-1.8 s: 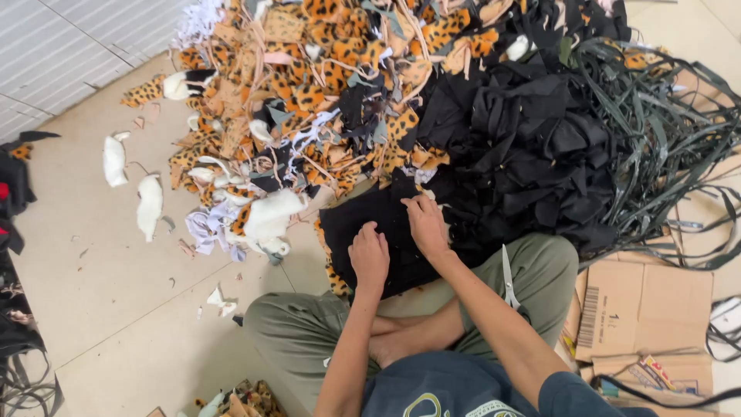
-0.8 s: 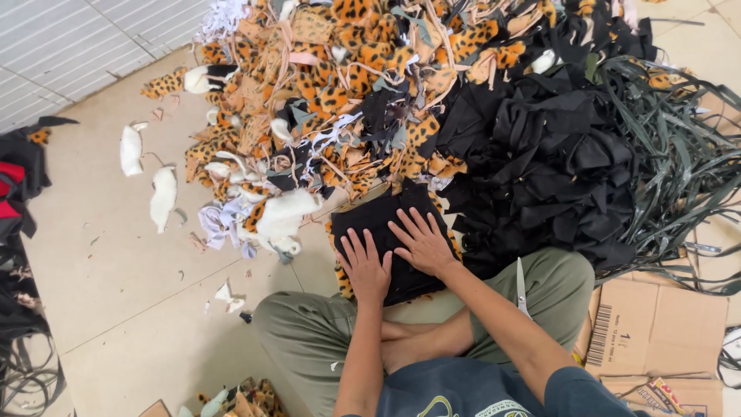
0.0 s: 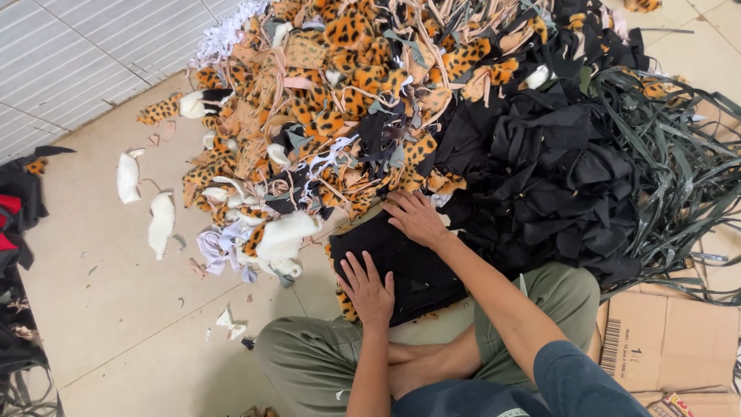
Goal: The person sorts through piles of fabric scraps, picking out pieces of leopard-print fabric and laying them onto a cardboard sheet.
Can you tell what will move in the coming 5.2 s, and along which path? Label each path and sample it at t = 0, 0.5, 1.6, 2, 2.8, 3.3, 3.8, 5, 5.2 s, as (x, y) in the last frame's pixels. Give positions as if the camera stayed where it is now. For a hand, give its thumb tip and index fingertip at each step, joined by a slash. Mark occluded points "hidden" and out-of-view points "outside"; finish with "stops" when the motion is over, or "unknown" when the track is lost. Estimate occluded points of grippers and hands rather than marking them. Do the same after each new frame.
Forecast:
cardboard sheet with barcode: (668, 343) (668, 343) (668, 343) (668, 343) (668, 343) (668, 343) (668, 343) (643, 323) (657, 332)
left hand: (392, 270)/(365, 252) (391, 270)/(364, 252) (356, 266)/(329, 267) (351, 268)/(326, 275) (348, 271)/(338, 278) (378, 270)/(354, 257) (389, 264)/(353, 259) (631, 324)/(593, 300) (637, 318)/(610, 303)
right hand: (387, 219)/(385, 203) (382, 211)/(387, 211) (433, 231)/(438, 225) (436, 235)/(443, 227) (435, 237)/(440, 235) (433, 243)/(443, 221) (405, 269)/(412, 240) (705, 331)/(723, 331) (730, 329)/(728, 331)

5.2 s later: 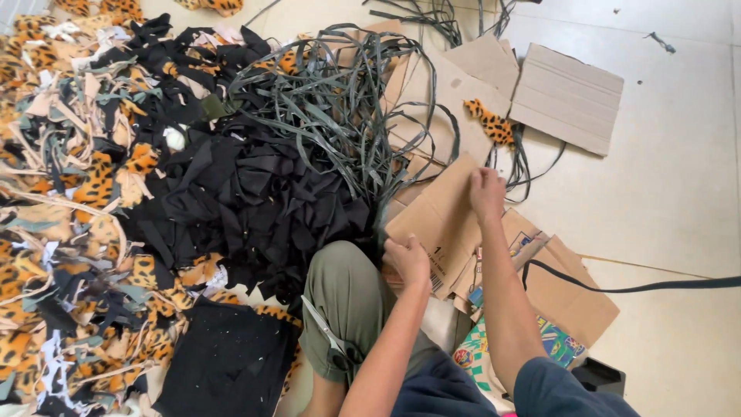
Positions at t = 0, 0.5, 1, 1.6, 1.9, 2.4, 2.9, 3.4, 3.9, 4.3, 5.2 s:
cardboard sheet with barcode: (440, 222) (425, 170) (215, 261) (201, 393) (192, 406) (209, 400) stops
squarish leopard-print scrap: (145, 281) (145, 281) (145, 281) (145, 281) (145, 281) (145, 281) (158, 288) (120, 317) (187, 366) (184, 407) outside
small ragged leopard-print scrap: (199, 271) (199, 271) (199, 271) (199, 271) (199, 271) (199, 271) (199, 271) (199, 271) (199, 271) (199, 271) (167, 318)
left hand: (411, 237)/(394, 239) (376, 206)/(358, 178) (183, 307)/(169, 295) outside (210, 406)/outside (239, 378)/(210, 376) (243, 374)/(210, 372) (177, 350)/(147, 346) (184, 375)/(187, 354) outside/(181, 393) outside
right hand: (473, 172)/(478, 171) (482, 111)/(484, 105) (233, 184)/(209, 157) (217, 318)/(208, 301) (222, 361)/(190, 340) (245, 381)/(220, 356) (181, 291)/(174, 282) (119, 285)/(119, 277) (116, 342)/(107, 341) (190, 362)/(190, 358) (212, 305)/(201, 305)

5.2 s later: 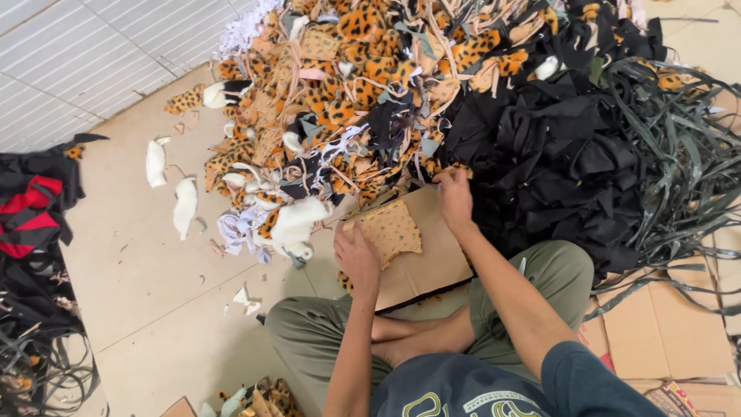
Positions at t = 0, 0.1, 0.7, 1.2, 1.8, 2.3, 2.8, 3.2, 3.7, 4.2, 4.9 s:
small ragged leopard-print scrap: (454, 171) (446, 171) (476, 187) (469, 193) stops
notched leopard-print scrap: hidden hidden hidden (435, 161) (447, 163) (432, 152) (433, 177) (429, 193) (430, 219) (439, 210) (439, 210)
left hand: (364, 241)/(357, 221) (381, 234)/(377, 217) (445, 204)/(441, 195) (414, 193)/(419, 188) (445, 159)/(443, 149) (429, 139)/(428, 143) (420, 174)/(410, 172) (391, 222)/(392, 221) (402, 228)/(405, 222) (424, 243)/(426, 229) (404, 171)/(391, 148)
right hand: (441, 188)/(437, 179) (457, 190)/(453, 185) (481, 201)/(476, 201) (432, 183)/(434, 180) (457, 165)/(464, 133) (460, 183)/(450, 178) (447, 164)/(446, 159) (428, 207)/(427, 206) (427, 194)/(417, 192) (406, 165)/(406, 151) (417, 134)/(416, 109)

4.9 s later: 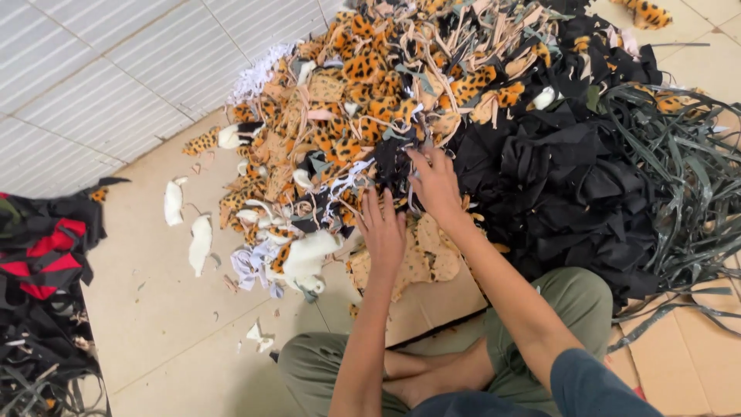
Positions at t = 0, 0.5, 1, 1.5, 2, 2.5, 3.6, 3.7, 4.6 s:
large leopard-print scrap: (343, 147) (343, 147) (360, 172) (374, 158) (417, 221) (422, 262) (423, 325) (421, 323) (409, 303)
left hand: (402, 211)/(387, 189) (379, 192)/(366, 161) (385, 214)/(383, 199) (352, 170)/(372, 164) (383, 213)/(360, 201) (388, 246)/(387, 246) (395, 296)/(407, 303) (385, 301)/(398, 297) (370, 291)/(360, 280)
right hand: (413, 174)/(411, 151) (398, 204)/(396, 194) (406, 164)/(394, 162) (391, 187)/(384, 185) (436, 201)/(434, 187) (443, 210)/(435, 212) (408, 319)/(402, 299) (407, 313)/(407, 304) (439, 295)/(444, 286)

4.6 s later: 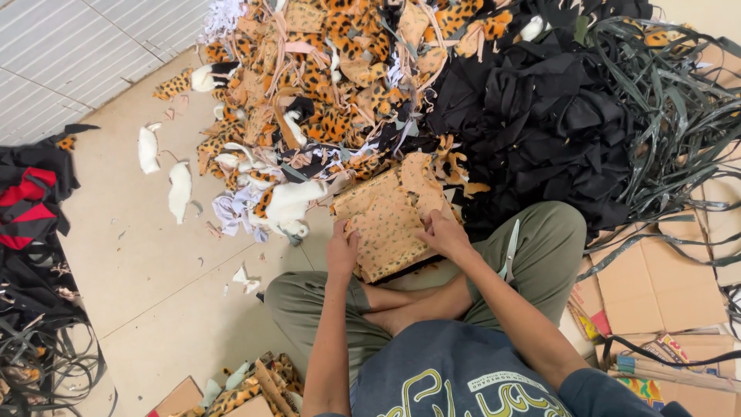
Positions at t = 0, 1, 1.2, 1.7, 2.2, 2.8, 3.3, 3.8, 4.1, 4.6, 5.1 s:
large leopard-print scrap: (391, 237) (420, 194) (466, 167) (477, 165) stops
long leopard-print strip: hidden hidden (333, 129) (329, 134) (355, 180) (390, 237) (388, 253) (390, 256) (385, 259) (395, 252) (395, 255)
left hand: (355, 232)/(345, 223) (369, 188)/(367, 182) (366, 163)/(364, 159) (326, 153)/(334, 148) (350, 182)/(344, 167) (383, 247)/(375, 231) (369, 260)/(360, 249) (366, 264)/(356, 252) (368, 265)/(357, 253) (371, 260)/(359, 250) (349, 166)/(351, 164)
right hand: (422, 235)/(428, 227) (421, 167)/(416, 162) (469, 149)/(467, 141) (340, 154)/(334, 150) (399, 195)/(387, 194) (407, 225)/(409, 217) (420, 230)/(439, 247) (421, 233)/(424, 227) (409, 243)/(408, 239) (430, 225)/(433, 219) (355, 151)/(346, 144)

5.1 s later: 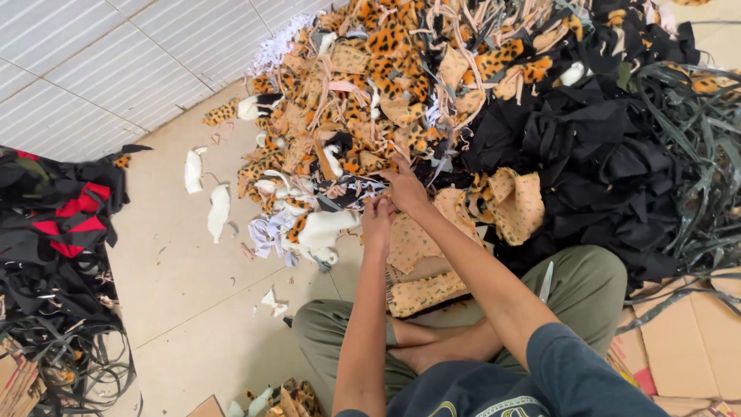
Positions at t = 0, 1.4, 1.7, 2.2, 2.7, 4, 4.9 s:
narrow leopard-print scrap: (388, 185) (442, 268) (436, 278) (444, 272) (439, 268) (423, 274) (423, 274)
small leopard-print scrap: hidden hidden hidden hidden (400, 204) (388, 191) (394, 254)
left hand: (384, 197)/(386, 194) (401, 263)/(404, 271) (390, 261)/(370, 265) (392, 263)/(381, 258) (393, 271)/(384, 262) (371, 185)/(373, 184) (377, 239)/(383, 233)
right hand: (391, 182)/(382, 174) (457, 247)/(462, 242) (446, 254)/(464, 231) (409, 289)/(416, 292) (419, 283)/(418, 285) (407, 203)/(403, 187) (407, 272)/(395, 281)

